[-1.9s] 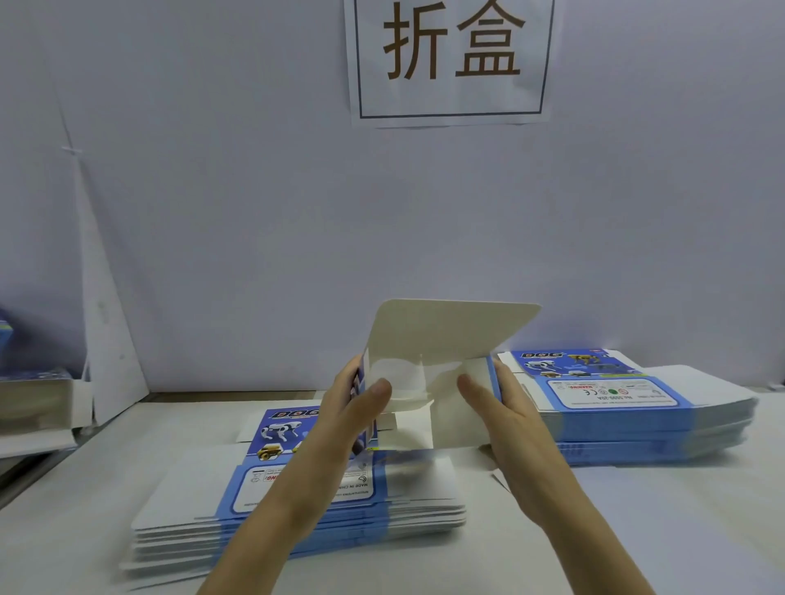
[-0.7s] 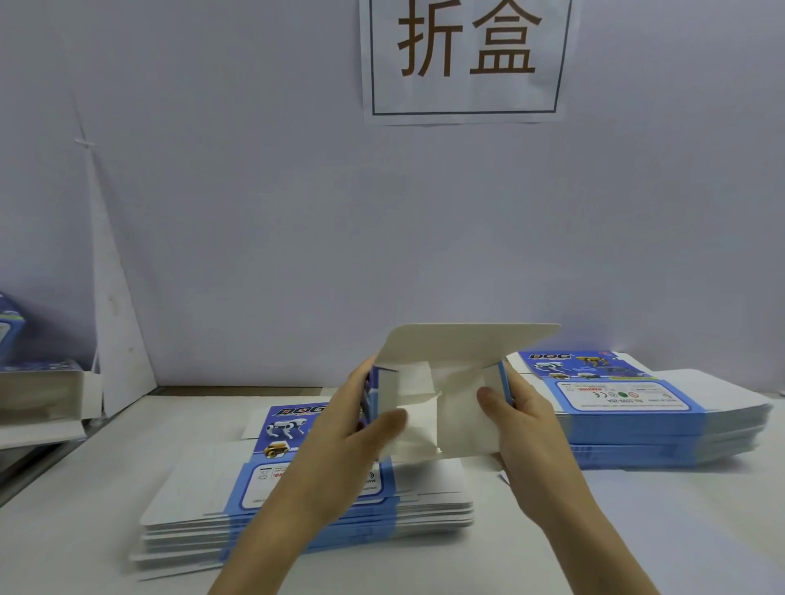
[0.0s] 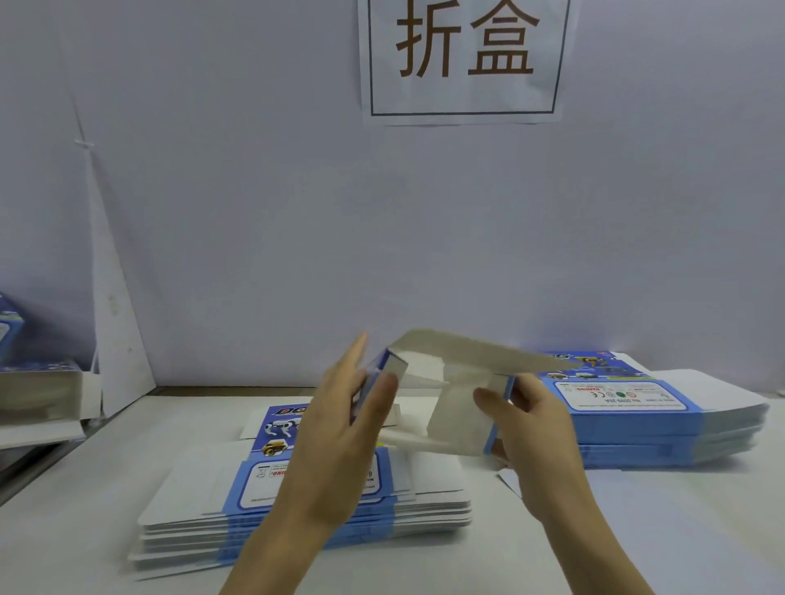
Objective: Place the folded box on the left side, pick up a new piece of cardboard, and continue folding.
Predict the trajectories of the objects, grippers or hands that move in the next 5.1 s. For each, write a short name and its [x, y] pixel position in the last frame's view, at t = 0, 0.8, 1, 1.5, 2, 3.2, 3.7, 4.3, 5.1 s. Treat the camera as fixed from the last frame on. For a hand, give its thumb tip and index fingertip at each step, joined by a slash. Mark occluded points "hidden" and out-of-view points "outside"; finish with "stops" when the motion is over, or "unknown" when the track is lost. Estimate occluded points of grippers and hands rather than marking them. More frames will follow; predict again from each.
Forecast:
blue toy dog box: [439, 402] [411, 374] [408, 373] [398, 368] [394, 372] [371, 382] [378, 385] [362, 381] [359, 379]
right hand: [479, 398]/[471, 381] [519, 347]/[490, 332] unknown

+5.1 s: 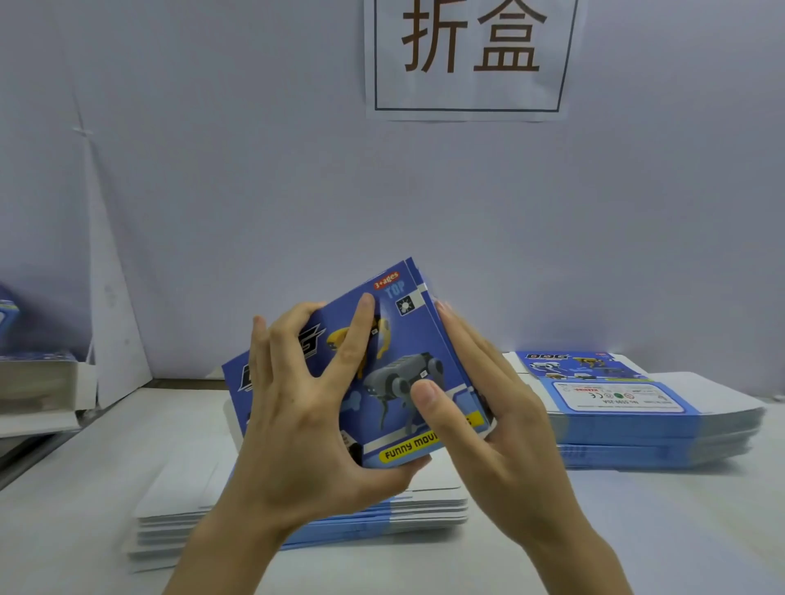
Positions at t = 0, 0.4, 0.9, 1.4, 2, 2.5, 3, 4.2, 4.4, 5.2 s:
blue toy dog box: [359, 374] [360, 376] [418, 332] [381, 368] [434, 453] [432, 451] [430, 455] [416, 455] [422, 451] [417, 409]
left hand: [426, 442]/[362, 299] [426, 443]/[371, 301] [384, 388]/[341, 298] [358, 386]/[278, 284] [370, 381]/[383, 319] [381, 378]/[384, 322] [374, 377]/[383, 318] [342, 384]/[362, 405] [389, 368]/[387, 365] [436, 492]/[369, 337]
right hand: [419, 385]/[431, 298] [417, 387]/[430, 305] [469, 371]/[532, 307] [467, 370]/[501, 312] [503, 359]/[484, 366] [511, 370]/[488, 359] [496, 375]/[481, 404] [491, 379]/[492, 435] [498, 388]/[486, 397] [526, 337]/[536, 329]

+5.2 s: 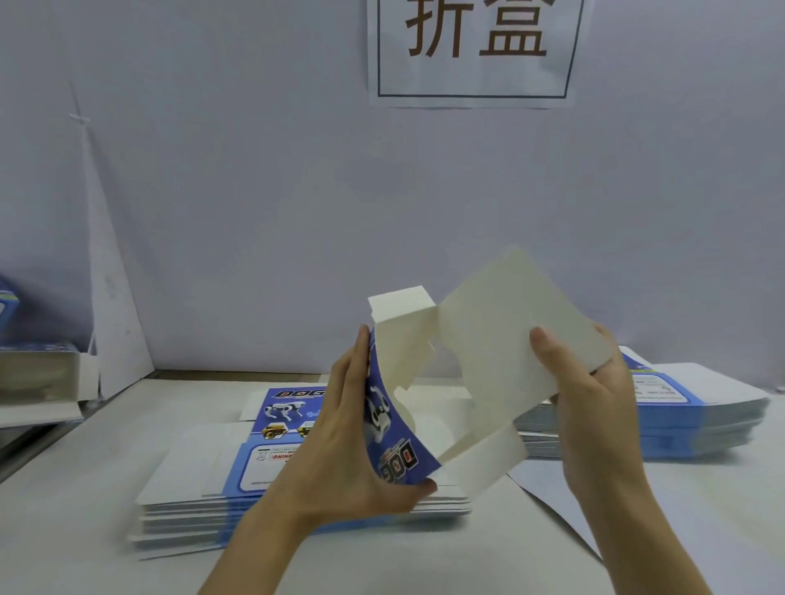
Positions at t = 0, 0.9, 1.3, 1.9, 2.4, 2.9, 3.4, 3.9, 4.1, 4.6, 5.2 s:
blue toy dog box: [423, 399] [424, 399] [431, 399] [444, 412] [385, 396] [408, 382] [397, 375] [405, 378] [407, 382] [433, 353] [251, 291]
left hand: [442, 481]/[375, 326] [437, 487]/[369, 335] [443, 492]/[377, 338] [451, 500]/[386, 338] [437, 400]/[310, 314] [379, 371]/[373, 343] [351, 354]/[363, 389] [358, 358]/[364, 384] [370, 357]/[373, 382] [379, 378]/[380, 338] [217, 310]/[238, 320]
right hand: [534, 326]/[544, 318] [539, 332]/[555, 285] [566, 315]/[546, 294] [490, 387]/[476, 375] [434, 478]/[440, 356] [445, 420]/[444, 335] [452, 400]/[460, 338] [431, 395]/[455, 331] [435, 405]/[451, 333] [457, 393]/[461, 326] [437, 402]/[441, 334]

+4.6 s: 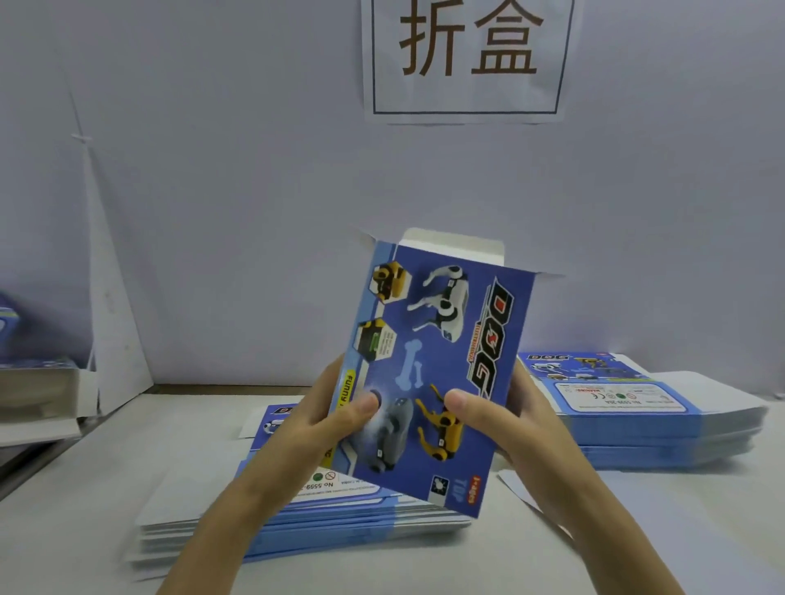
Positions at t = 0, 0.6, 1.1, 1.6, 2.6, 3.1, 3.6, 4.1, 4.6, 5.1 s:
blue toy dog box: [427, 372] [250, 310] outside outside outside [201, 394] [168, 372] outside hidden hidden
blue toy dog box: [321, 478] [321, 478] [321, 478] [317, 467] [392, 411] [393, 477] [380, 483] [382, 474] [398, 413] [398, 416]
left hand: [376, 394]/[378, 353] [216, 328]/[236, 337] [127, 263]/[78, 252] [352, 536]/[366, 451] [321, 353]/[339, 354] [215, 419]/[196, 378] [145, 387]/[139, 384] [230, 359]/[242, 356] [350, 385]/[341, 357] [375, 388]/[358, 360]
right hand: [453, 408]/[457, 340] [434, 416]/[438, 348] [420, 425]/[409, 387] [398, 470]/[397, 434] [466, 386]/[468, 376] [453, 459]/[453, 465] [448, 471]/[445, 473] [452, 453]/[458, 443] [470, 389]/[465, 386] [423, 414]/[431, 383]

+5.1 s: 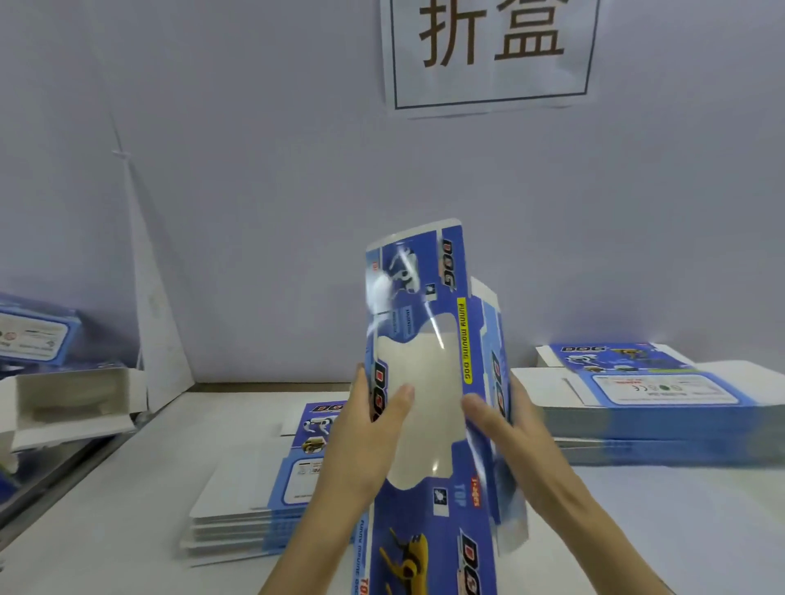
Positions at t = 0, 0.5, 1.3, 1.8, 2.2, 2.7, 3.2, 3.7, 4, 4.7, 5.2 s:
blue toy dog box: [435, 411] [435, 399] [463, 398] [472, 396] [476, 392] [471, 388] [491, 373] [441, 362] [488, 407] [492, 374] [489, 395]
left hand: [410, 384]/[391, 356] [411, 396]/[393, 352] [416, 402]/[378, 366] [403, 393]/[381, 367] [407, 391]/[386, 362] [403, 382]/[379, 356] [451, 389]/[393, 315] [369, 348]/[397, 354] [376, 363]/[402, 348] [432, 427]/[397, 320] [396, 356]/[412, 324]
right hand: [461, 409]/[466, 377] [480, 406]/[447, 393] [501, 387]/[492, 372] [504, 381]/[495, 369] [511, 377]/[500, 361] [507, 378]/[499, 361] [501, 372]/[490, 353] [502, 438]/[432, 319] [528, 378]/[513, 340] [530, 383]/[520, 302] [544, 342]/[499, 323]

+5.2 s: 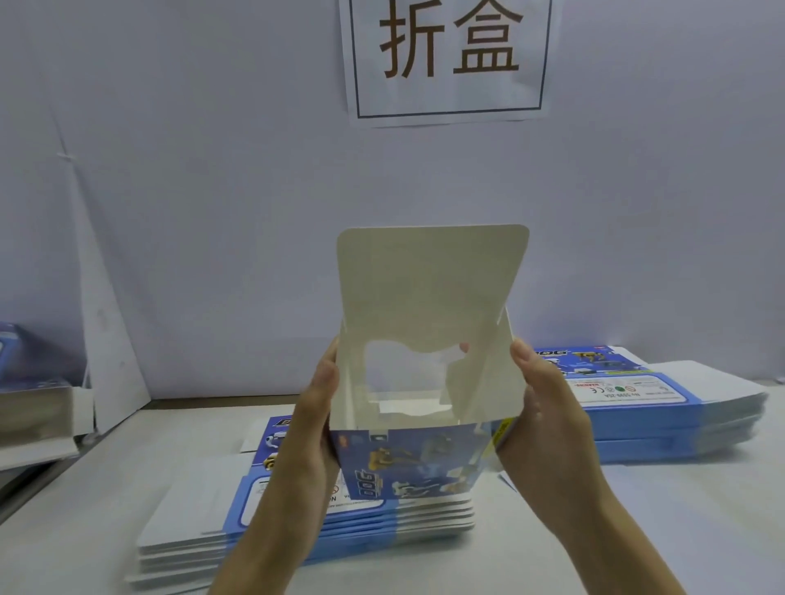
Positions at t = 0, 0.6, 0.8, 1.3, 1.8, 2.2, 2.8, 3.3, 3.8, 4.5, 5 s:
blue toy dog box: [423, 411] [429, 408] [431, 407] [422, 408] [423, 407] [418, 410] [429, 409] [407, 382] [386, 382] [411, 418] [367, 389]
left hand: [342, 370]/[367, 334] [384, 389]/[395, 326] [381, 388]/[398, 332] [359, 380]/[394, 336] [354, 383]/[390, 339] [382, 395]/[373, 336] [336, 396]/[358, 351] [414, 427]/[344, 317] [409, 489]/[308, 304] [441, 530]/[403, 346] [402, 489]/[323, 300]
right hand: [494, 351]/[454, 332] [471, 401]/[464, 335] [475, 401]/[455, 334] [474, 414]/[448, 334] [468, 407]/[448, 333] [463, 408]/[441, 334] [467, 413]/[450, 355] [475, 354]/[452, 356] [514, 348]/[492, 324] [437, 409]/[411, 429] [520, 353]/[504, 349]

